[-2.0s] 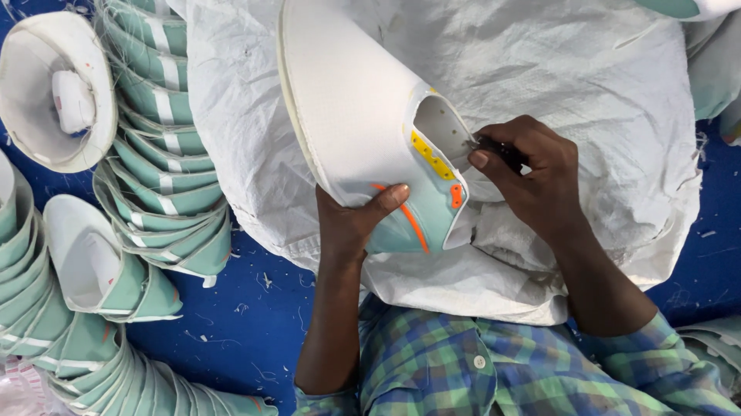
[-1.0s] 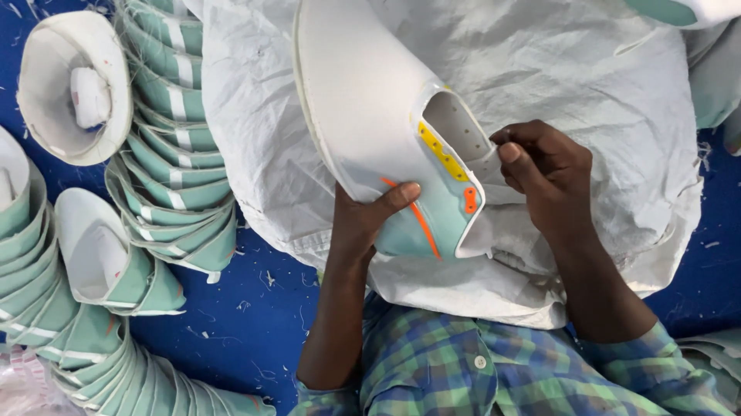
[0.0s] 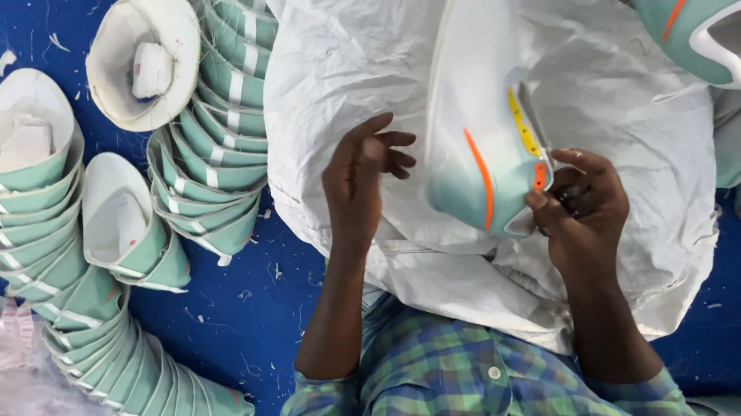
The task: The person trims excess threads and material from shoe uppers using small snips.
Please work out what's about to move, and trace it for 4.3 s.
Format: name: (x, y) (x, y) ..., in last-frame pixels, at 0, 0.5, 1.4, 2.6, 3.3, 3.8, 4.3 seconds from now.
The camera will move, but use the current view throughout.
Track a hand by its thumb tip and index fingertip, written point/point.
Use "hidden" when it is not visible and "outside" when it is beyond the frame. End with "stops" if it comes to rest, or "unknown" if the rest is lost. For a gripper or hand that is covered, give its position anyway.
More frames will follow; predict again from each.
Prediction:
mint and white shoe upper with orange stripes: (483, 121) (507, 138) (433, 88) (517, 124) (448, 108) (445, 108) (456, 109)
small black thread snips: (570, 199) (593, 190) (594, 174) (566, 170) (611, 156) (572, 166) (561, 165)
left hand: (375, 138)/(387, 118) (362, 143)/(349, 110) (373, 143)/(396, 118) (474, 221)/(459, 173) (454, 197)/(437, 154) (452, 188)/(435, 143) (465, 196)/(446, 149)
right hand: (530, 195)/(557, 157) (565, 176)/(569, 151) (570, 167)/(563, 156) (523, 170)/(523, 160) (582, 131)/(586, 139) (546, 172)/(557, 133) (535, 162)/(546, 147)

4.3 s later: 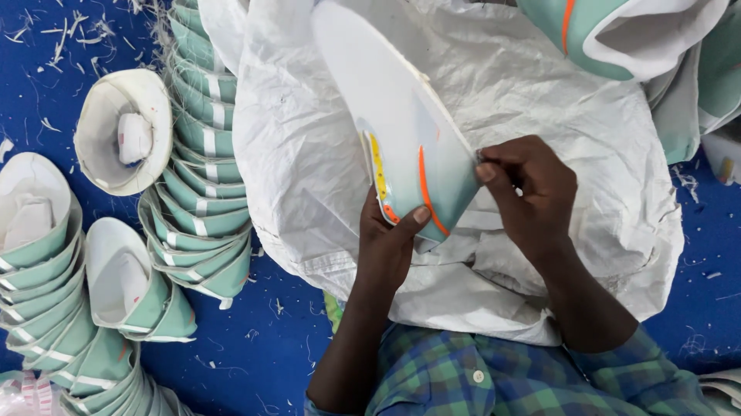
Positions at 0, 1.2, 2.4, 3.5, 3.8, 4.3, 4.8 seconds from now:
mint and white shoe upper with orange stripes: (403, 133) (485, 144) (483, 146) (398, 157) (403, 206) (382, 215) (382, 201)
small black thread snips: (504, 169) hidden hidden (439, 272) (502, 163) (474, 182) (471, 169)
left hand: (424, 210)/(403, 169) (469, 269)/(462, 223) (469, 257)/(462, 212) (384, 232)/(338, 147) (325, 211)/(329, 180) (250, 175)/(251, 175) (275, 180)/(253, 148)
right hand: (481, 169)/(487, 155) (532, 170)/(533, 138) (550, 157)/(542, 137) (398, 279)/(389, 243) (457, 166)/(473, 154) (434, 181)/(431, 155) (433, 169)/(430, 142)

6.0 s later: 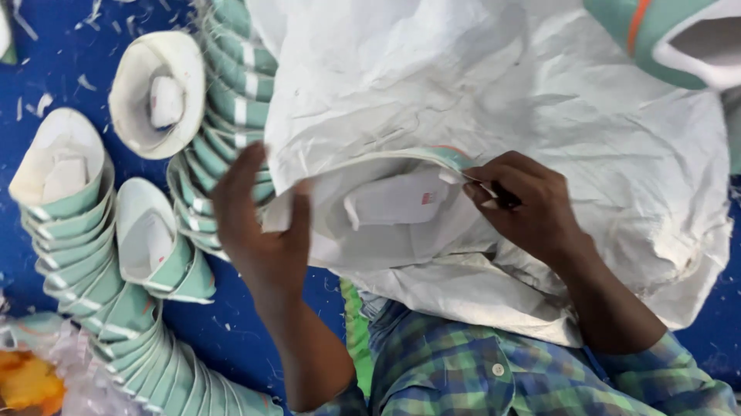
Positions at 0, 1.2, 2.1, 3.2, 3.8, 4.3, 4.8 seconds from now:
mint and white shoe upper with orange stripes: (382, 206) (406, 206) (410, 211) (344, 133) (569, 144) (547, 117) (545, 113)
small black thread snips: (493, 191) (500, 171) (529, 152) (550, 166) (666, 231) (627, 201) (625, 190)
left hand: (284, 181)/(239, 152) (336, 177)/(281, 149) (425, 160)/(415, 171) (357, 160)/(357, 138) (555, 274)/(502, 168) (427, 178)/(439, 150) (481, 170)/(463, 166)
right hand: (469, 189)/(471, 173) (473, 174)/(474, 161) (493, 153)/(499, 119) (518, 159)/(525, 135) (598, 230)/(640, 152) (576, 202)/(598, 158) (585, 176)/(597, 155)

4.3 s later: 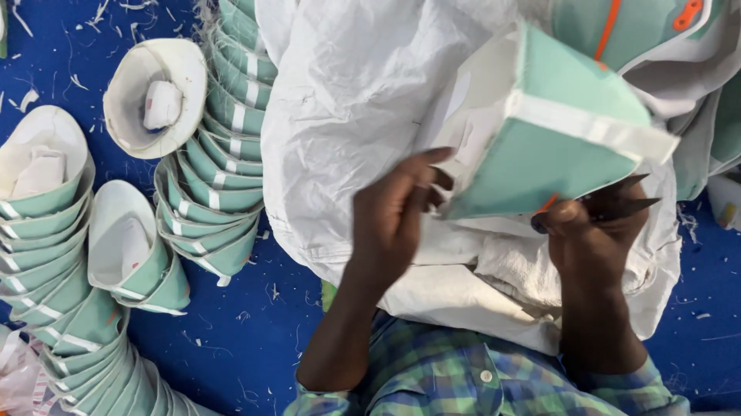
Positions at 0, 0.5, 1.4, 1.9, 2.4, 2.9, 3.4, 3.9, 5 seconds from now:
mint and white shoe upper with orange stripes: (538, 127) (538, 121) (540, 114) (503, 108) (450, 129) (461, 115) (438, 126) (505, 124) (514, 145)
small black thread snips: (608, 205) (606, 194) (617, 180) (637, 195) (568, 166) (575, 170) (584, 174) (611, 194) (617, 193)
left hand: (431, 174)/(442, 149) (481, 168)/(465, 163) (411, 167)/(411, 164) (431, 171)/(428, 152) (358, 151)/(369, 127) (498, 253)/(427, 149) (390, 246)/(389, 210) (405, 203)/(415, 180) (442, 197)/(445, 171)
right hand: (563, 204)/(582, 167) (572, 180)/(581, 163) (621, 156)/(604, 143) (579, 175)/(632, 110) (530, 172)/(524, 135) (504, 186)/(502, 149) (574, 161)/(568, 123) (566, 176)/(595, 134) (573, 188)/(585, 158)

